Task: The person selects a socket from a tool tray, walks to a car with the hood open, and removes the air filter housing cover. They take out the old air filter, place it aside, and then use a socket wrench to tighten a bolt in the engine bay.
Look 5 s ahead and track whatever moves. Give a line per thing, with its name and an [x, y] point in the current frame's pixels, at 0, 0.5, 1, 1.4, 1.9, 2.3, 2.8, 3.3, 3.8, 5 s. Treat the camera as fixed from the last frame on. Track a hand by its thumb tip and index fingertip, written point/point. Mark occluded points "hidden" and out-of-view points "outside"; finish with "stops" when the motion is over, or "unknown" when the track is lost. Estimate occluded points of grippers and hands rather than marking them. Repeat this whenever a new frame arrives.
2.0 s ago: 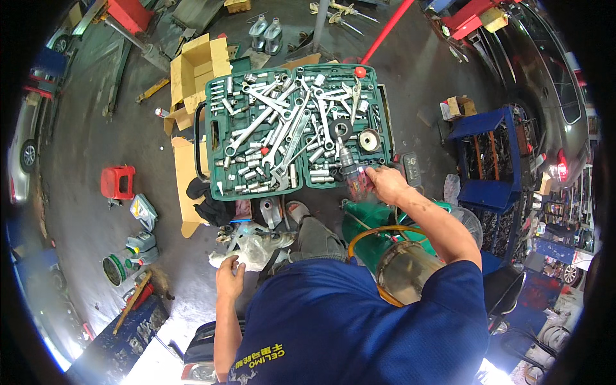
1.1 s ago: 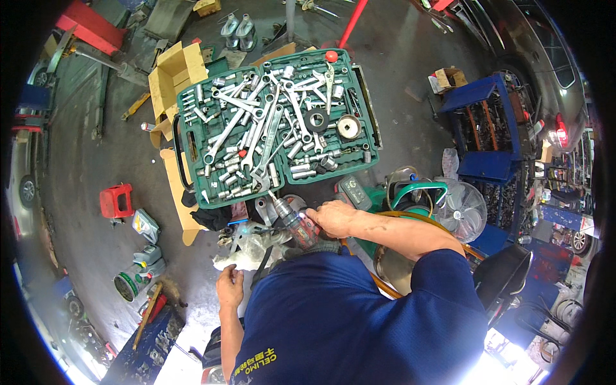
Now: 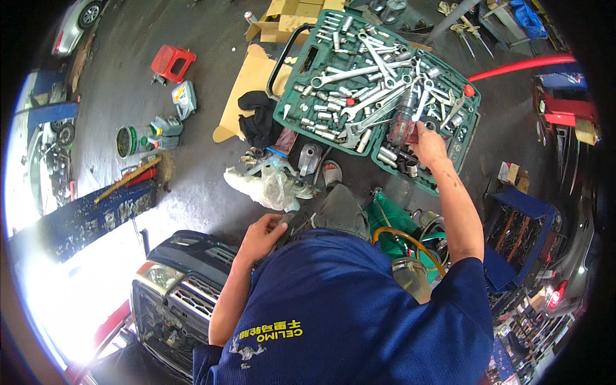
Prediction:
red cordless impact wrench: [404, 127] [421, 135] stops
left hand: [284, 226]/[280, 218] [263, 216]/[264, 211] [270, 214]/[294, 231] [275, 217]/[282, 227] [290, 247]/[297, 251] [287, 243]/[289, 246] [293, 247]/[292, 250] [280, 251]/[277, 254] [282, 238]/[281, 239] [349, 227]/[338, 221]
right hand: [415, 147]/[420, 126] [335, 162]/[348, 153] [262, 253]/[269, 240] [309, 293]/[317, 287] [332, 312]/[339, 305] [361, 324]/[368, 318] [338, 334]/[345, 330] [331, 326]/[338, 320] [332, 318]/[339, 310] [378, 286]/[380, 280]

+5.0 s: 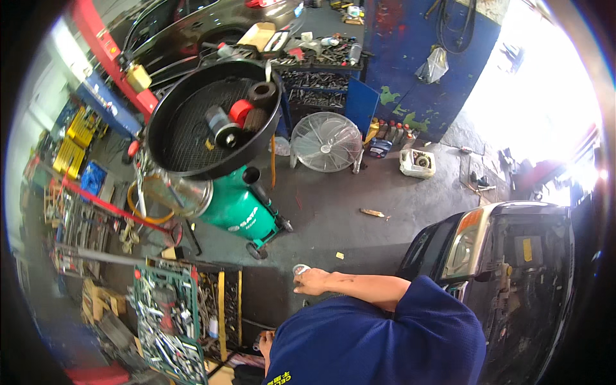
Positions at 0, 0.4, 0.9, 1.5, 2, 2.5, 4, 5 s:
left hand: [266, 329]/[270, 335] [246, 266]/[249, 271] [322, 199]/[318, 205] [378, 150]/[372, 155] [434, 109]/[433, 109] [434, 137]/[433, 134] [462, 94]/[459, 97] [426, 50]/[425, 53]
right hand: [296, 291]/[298, 284] [313, 242]/[318, 239] [361, 215]/[363, 215] [414, 168]/[416, 170] [419, 115]/[407, 116] [477, 148]/[465, 143] [498, 108]/[498, 110] [453, 61]/[454, 63]

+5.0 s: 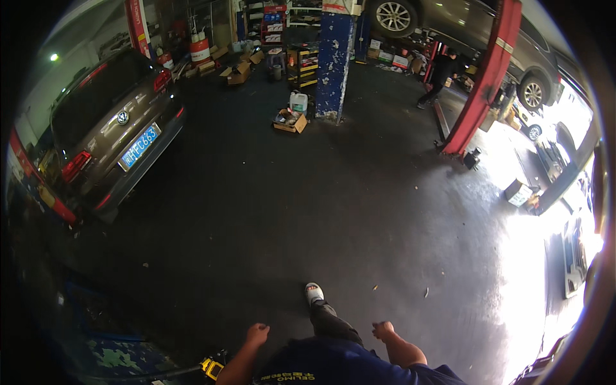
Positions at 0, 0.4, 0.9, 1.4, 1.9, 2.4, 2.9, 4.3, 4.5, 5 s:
left hand: [268, 328]/[265, 329] [247, 309]/[248, 309] [221, 183]/[220, 186] [233, 115]/[234, 119] [230, 85]/[231, 88] [235, 76]/[234, 78] [250, 66]/[250, 68] [274, 50]/[274, 51] stops
right hand: [370, 330]/[371, 332] [330, 222]/[334, 227] [280, 161]/[286, 168] [255, 109]/[258, 115] [249, 85]/[252, 88] [254, 75]/[255, 77] [271, 65]/[274, 68] [298, 52]/[299, 55] [295, 54]/[295, 56] [294, 59]/[297, 61]

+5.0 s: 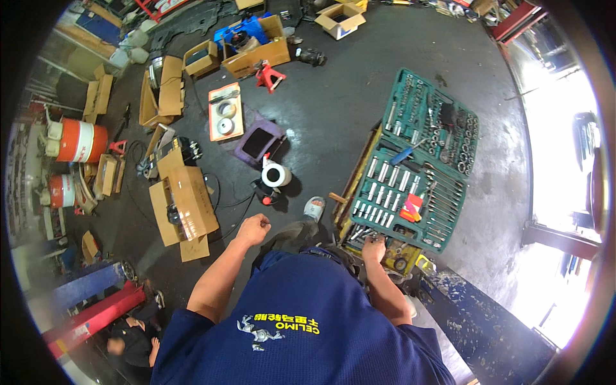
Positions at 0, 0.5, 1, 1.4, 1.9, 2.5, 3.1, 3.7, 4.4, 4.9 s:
left hand: [269, 227]/[267, 223] [257, 228]/[255, 224] [263, 217]/[260, 212] [260, 229]/[257, 225] [278, 232]/[274, 227] [284, 213]/[279, 210] [297, 108]/[293, 111] [307, 50]/[300, 50] [340, 28]/[334, 31] outside
right hand: [368, 237]/[377, 236] [367, 234]/[377, 239] [368, 233]/[375, 235] [365, 230]/[372, 235] [366, 235]/[371, 239] [372, 250]/[373, 250] [359, 113]/[363, 121] [383, 44]/[384, 51] [425, 7]/[428, 14] [452, 8]/[454, 14]

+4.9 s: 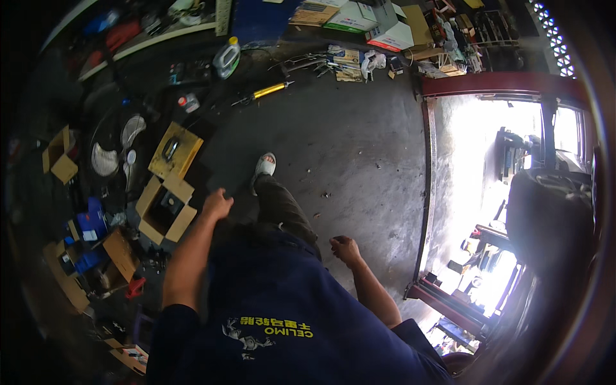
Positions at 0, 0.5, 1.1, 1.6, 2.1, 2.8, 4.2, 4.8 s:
long thin metal wrench: hidden hidden hidden hidden [326, 53] [359, 47] [193, 179] [152, 254]
left hand: [233, 197]/[225, 190] [311, 119]/[295, 118] [346, 96]/[329, 102] [371, 106]/[356, 112] [373, 104]/[357, 111] [350, 104]/[344, 110] [279, 271]/[282, 270] [247, 311]/[253, 307]
right hand: [331, 241]/[332, 243] [392, 128]/[392, 133] [391, 72]/[389, 71] [342, 58]/[341, 54] [329, 55]/[327, 52] [362, 53]/[357, 48] [186, 195]/[187, 190] [155, 255]/[155, 252]

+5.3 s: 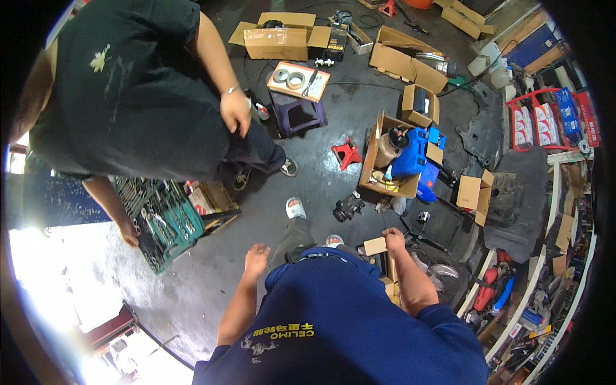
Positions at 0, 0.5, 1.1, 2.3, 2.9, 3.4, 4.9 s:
long thin metal wrench: [385, 237] [367, 220] [359, 126] hidden hidden [176, 42] hidden
left hand: [268, 249]/[264, 246] [257, 168]/[254, 164] [264, 121]/[259, 122] [182, 112]/[183, 117] [162, 108]/[164, 114] [146, 106]/[148, 111] [102, 117]/[105, 118]
right hand: [383, 234]/[383, 235] [366, 219]/[364, 220] [359, 123]/[360, 125] [277, 89]/[277, 90] [245, 64]/[250, 64] [180, 40]/[180, 41] [103, 87]/[103, 87]

